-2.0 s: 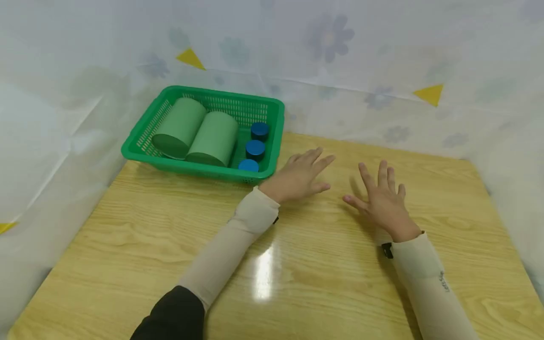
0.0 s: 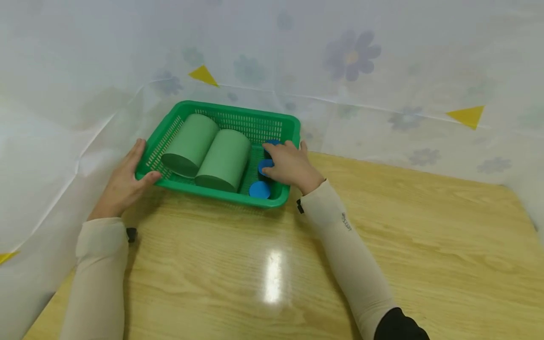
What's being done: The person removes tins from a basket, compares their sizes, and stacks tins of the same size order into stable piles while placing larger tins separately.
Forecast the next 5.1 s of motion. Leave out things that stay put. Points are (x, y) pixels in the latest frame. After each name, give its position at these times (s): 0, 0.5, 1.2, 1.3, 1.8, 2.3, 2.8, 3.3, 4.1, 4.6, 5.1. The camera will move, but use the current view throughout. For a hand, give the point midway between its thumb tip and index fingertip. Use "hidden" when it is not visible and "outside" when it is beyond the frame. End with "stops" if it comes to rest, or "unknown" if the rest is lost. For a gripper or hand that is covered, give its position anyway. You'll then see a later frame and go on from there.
small blue tin: (264, 169) (262, 169) (261, 152) (261, 147) (285, 132) (314, 132) (322, 146) (321, 158) stops
right hand: (264, 157) (264, 167) (263, 150) (263, 144) (283, 128) (315, 128) (322, 144) (323, 155) (325, 141) (316, 131) (294, 138)

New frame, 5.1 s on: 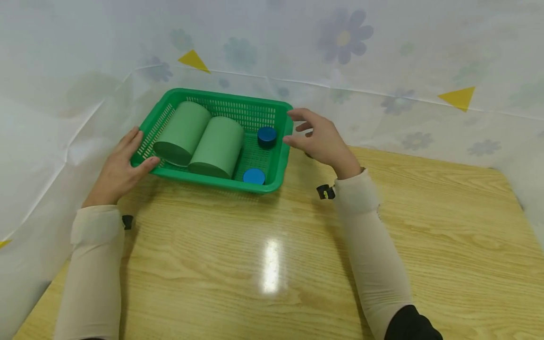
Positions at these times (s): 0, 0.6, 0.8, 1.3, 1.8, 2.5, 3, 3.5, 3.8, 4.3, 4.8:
small blue tin: (254, 177) (254, 177) (254, 177) (248, 177) (250, 172) (248, 157) (251, 147) (257, 138) (278, 124) (302, 116) (313, 124)
right hand: (287, 126) (250, 155) (247, 166) (249, 170) (251, 169) (248, 155) (248, 144) (257, 134) (278, 120) (303, 113) (314, 120)

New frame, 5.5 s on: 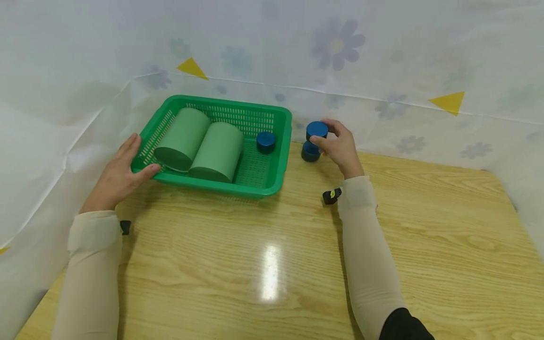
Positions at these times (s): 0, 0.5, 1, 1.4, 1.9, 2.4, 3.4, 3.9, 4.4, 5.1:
right hand: (318, 128) (316, 136) (315, 139) (316, 139) (316, 139) (316, 138) (319, 123) (307, 119) (279, 123) (260, 138)

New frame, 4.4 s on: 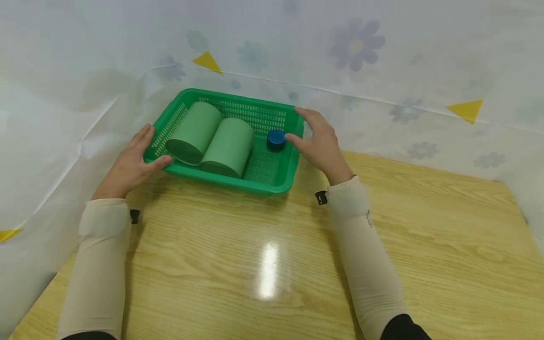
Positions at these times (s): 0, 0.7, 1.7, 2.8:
right hand: (292, 122) (272, 136) (272, 139) (273, 128)

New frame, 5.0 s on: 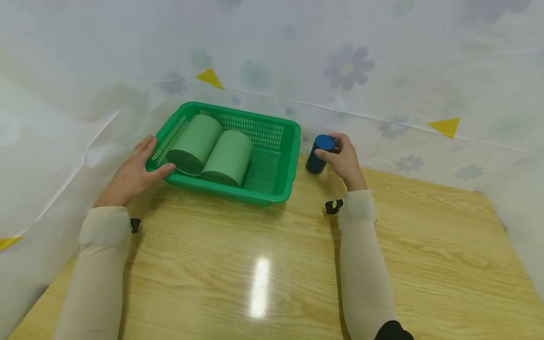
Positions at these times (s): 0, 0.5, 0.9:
right hand: (325, 143) (326, 143) (336, 133)

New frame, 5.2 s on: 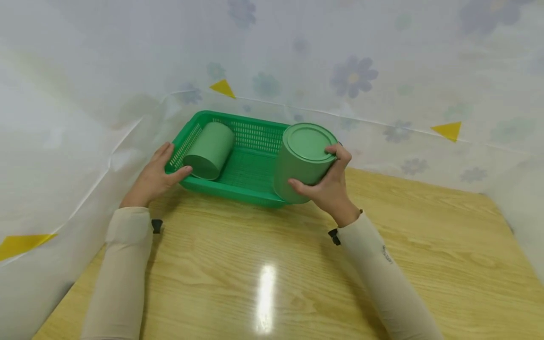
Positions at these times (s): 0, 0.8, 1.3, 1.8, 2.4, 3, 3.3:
large green tin: (303, 162) (367, 176) (393, 174) (390, 173) (390, 172) (382, 176) (382, 176)
right hand: (312, 166) (374, 177) (403, 169) (399, 169) (402, 166) (407, 140) (363, 108)

